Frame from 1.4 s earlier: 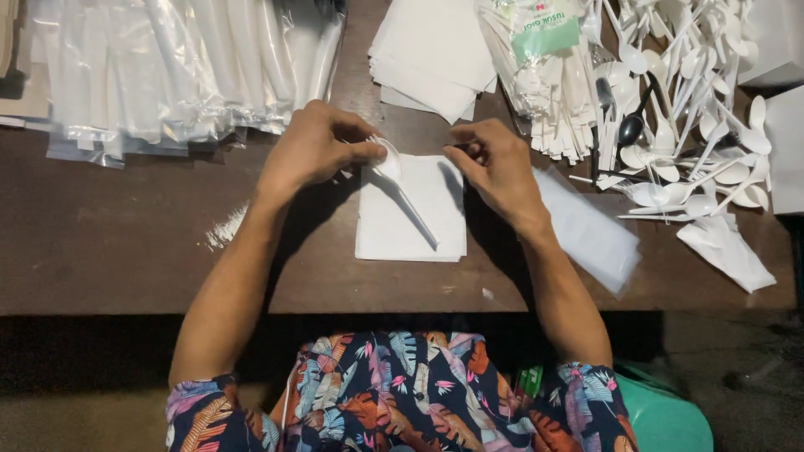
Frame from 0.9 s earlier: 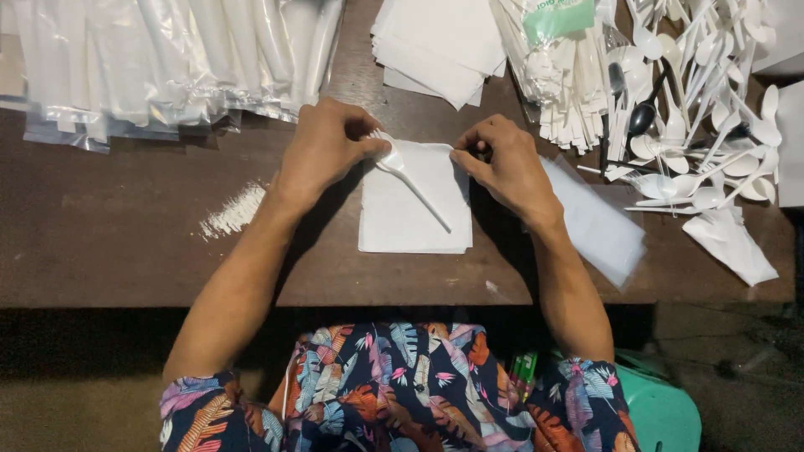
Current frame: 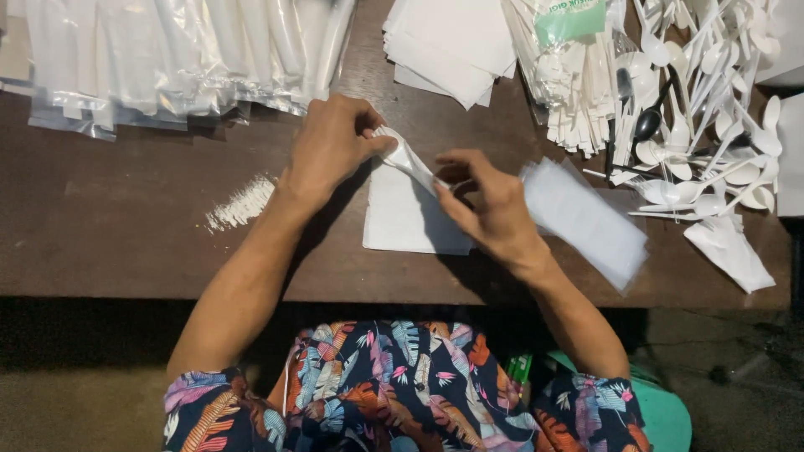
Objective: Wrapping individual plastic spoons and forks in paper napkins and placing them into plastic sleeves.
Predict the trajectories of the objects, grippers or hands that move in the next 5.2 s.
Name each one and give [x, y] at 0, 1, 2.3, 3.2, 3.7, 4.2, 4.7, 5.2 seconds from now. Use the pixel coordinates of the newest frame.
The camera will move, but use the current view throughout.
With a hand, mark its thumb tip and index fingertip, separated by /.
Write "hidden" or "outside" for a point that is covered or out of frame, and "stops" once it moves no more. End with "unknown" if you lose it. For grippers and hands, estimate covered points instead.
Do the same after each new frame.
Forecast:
white plastic spoon and fork set: [412, 172] [413, 173] [441, 140] [439, 132] [413, 111] [405, 110] [432, 143] [437, 149]
white paper napkin: [413, 205] [412, 205] [431, 163] [464, 156] [446, 119] [434, 110] [436, 144] [436, 171]
left hand: [386, 142]/[381, 128] [416, 178]/[382, 87] [426, 118]/[406, 74] [457, 150]/[452, 109] [433, 111]/[418, 106] [427, 105]/[408, 108] [450, 141]/[424, 117] [459, 156]/[442, 117]
right hand: [438, 187]/[437, 158] [428, 196]/[444, 193] [456, 165]/[455, 155] [442, 180]/[449, 173] [502, 139]/[476, 156] [498, 127]/[501, 116] [444, 163]/[444, 144] [436, 181]/[434, 157]

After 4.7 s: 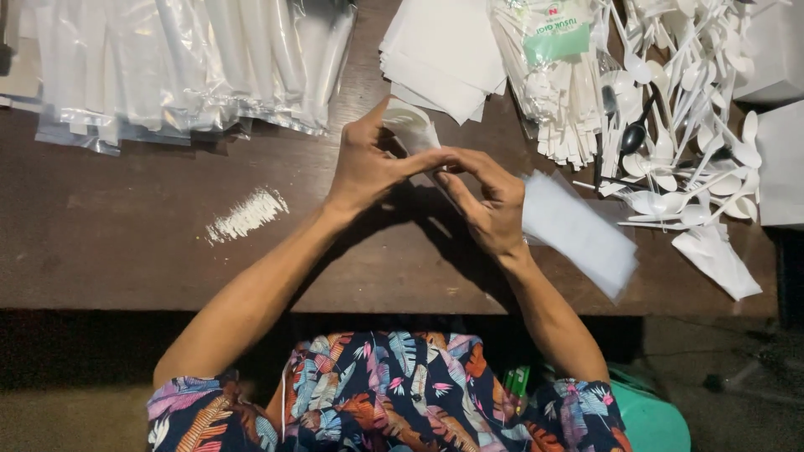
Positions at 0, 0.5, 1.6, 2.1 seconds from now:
white plastic spoon and fork set: [427, 156] [432, 161] [444, 157] [432, 154]
white paper napkin: [431, 157] [431, 182] [449, 178] [438, 170]
left hand: [444, 154]/[419, 132] [453, 169]/[436, 131] [444, 161]/[436, 135] [439, 147]/[433, 138]
right hand: [439, 175]/[439, 157] [431, 192]/[429, 170] [447, 174]/[444, 158] [433, 176]/[428, 173]

